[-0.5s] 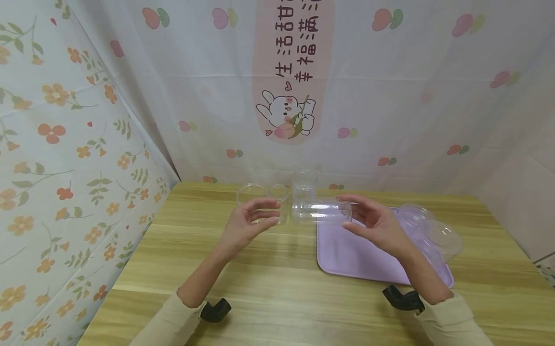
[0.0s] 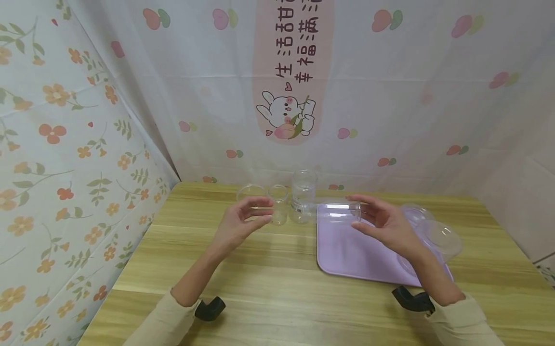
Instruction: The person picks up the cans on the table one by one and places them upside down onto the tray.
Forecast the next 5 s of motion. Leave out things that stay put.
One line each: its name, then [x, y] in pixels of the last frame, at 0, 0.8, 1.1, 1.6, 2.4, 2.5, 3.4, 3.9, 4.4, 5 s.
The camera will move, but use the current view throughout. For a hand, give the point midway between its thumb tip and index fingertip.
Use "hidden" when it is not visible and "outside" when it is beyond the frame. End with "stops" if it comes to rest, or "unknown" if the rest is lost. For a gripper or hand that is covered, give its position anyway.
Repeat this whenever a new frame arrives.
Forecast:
slim clear plastic can: [332, 212] [338, 212] [339, 213] [341, 212] [349, 216] [349, 216] [355, 217] [358, 215] [363, 213] [368, 211]
left hand: [273, 211] [260, 212] [254, 212] [251, 209] [250, 202] [250, 201] [255, 196] [259, 193] [263, 192] [264, 195]
right hand: [356, 213] [361, 212] [363, 212] [364, 212] [370, 215] [371, 215] [373, 215] [375, 213] [380, 209] [381, 207]

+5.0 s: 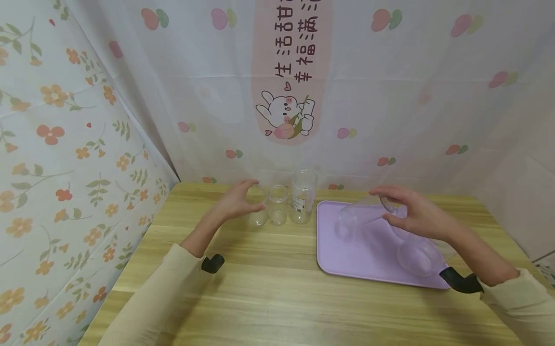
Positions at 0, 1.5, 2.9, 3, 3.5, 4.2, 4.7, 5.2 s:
slim clear plastic can: [368, 210] [383, 204] [381, 208] stops
right hand: [381, 206] [385, 196] [382, 204] [382, 204] [382, 201] [396, 196] [411, 194] [411, 200]

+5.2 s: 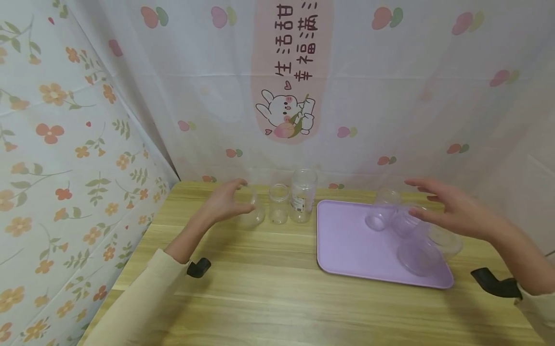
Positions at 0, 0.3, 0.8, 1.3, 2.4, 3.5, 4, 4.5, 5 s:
wide clear plastic can: [246, 204] [242, 204] [239, 205] [236, 203] [241, 192] [256, 196] [261, 197] [267, 198] [275, 199]
left hand: [253, 195] [247, 196] [242, 198] [234, 191] [227, 188] [241, 188] [245, 189] [254, 190] [261, 191]
right hand: [412, 200] [413, 201] [417, 202] [419, 199] [408, 198] [393, 198] [381, 199] [372, 201] [366, 201]

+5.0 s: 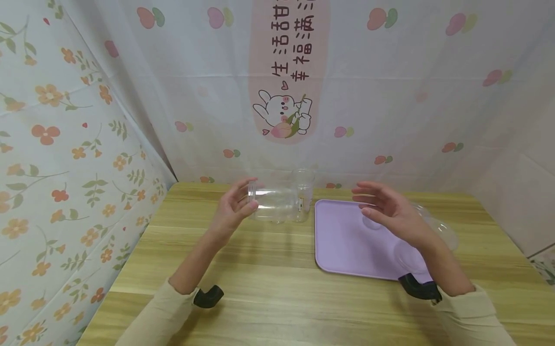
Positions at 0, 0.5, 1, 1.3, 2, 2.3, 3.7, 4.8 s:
wide clear plastic can: [273, 199] [279, 201] [283, 200] [286, 201] [300, 205] [303, 203] [312, 207] [320, 210]
left hand: [259, 191] [264, 191] [269, 192] [272, 192] [285, 195] [289, 194] [298, 200] [294, 202]
right hand: [363, 199] [360, 199] [354, 201] [350, 202] [343, 204] [338, 204] [328, 208] [338, 210]

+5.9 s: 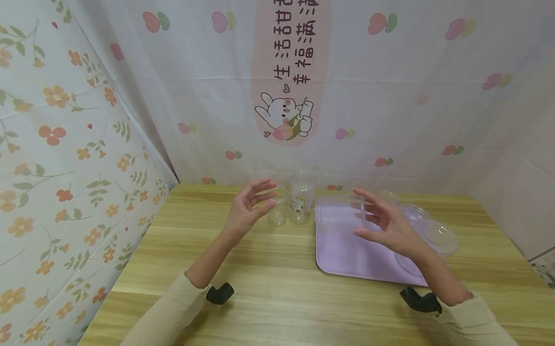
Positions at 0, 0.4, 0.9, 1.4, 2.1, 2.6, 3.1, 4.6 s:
wide clear plastic can: [340, 212] [341, 214] [344, 216] [346, 216] [352, 220] [358, 223] [361, 223] [374, 235]
left hand: [274, 192] [271, 189] [270, 187] [272, 186] [282, 190] [285, 192] stops
right hand: [359, 211] [360, 214] [363, 216] [364, 216] [368, 219] [373, 221] [373, 223] [377, 229]

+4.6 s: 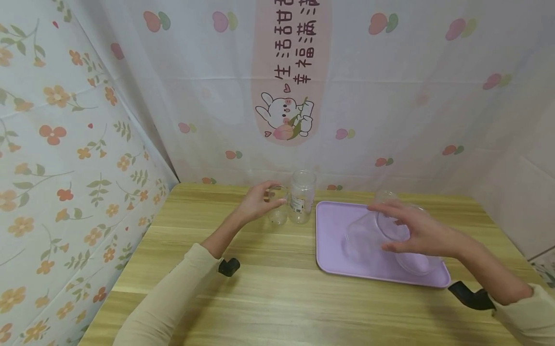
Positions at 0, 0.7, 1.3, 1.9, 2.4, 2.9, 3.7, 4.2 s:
left hand: [287, 193] [287, 193] [287, 193] [288, 193] [290, 195] [290, 195] [284, 196] [271, 198]
right hand: [378, 229] [377, 237] [378, 239] [377, 240] [375, 240] [377, 237] [389, 229] [400, 225]

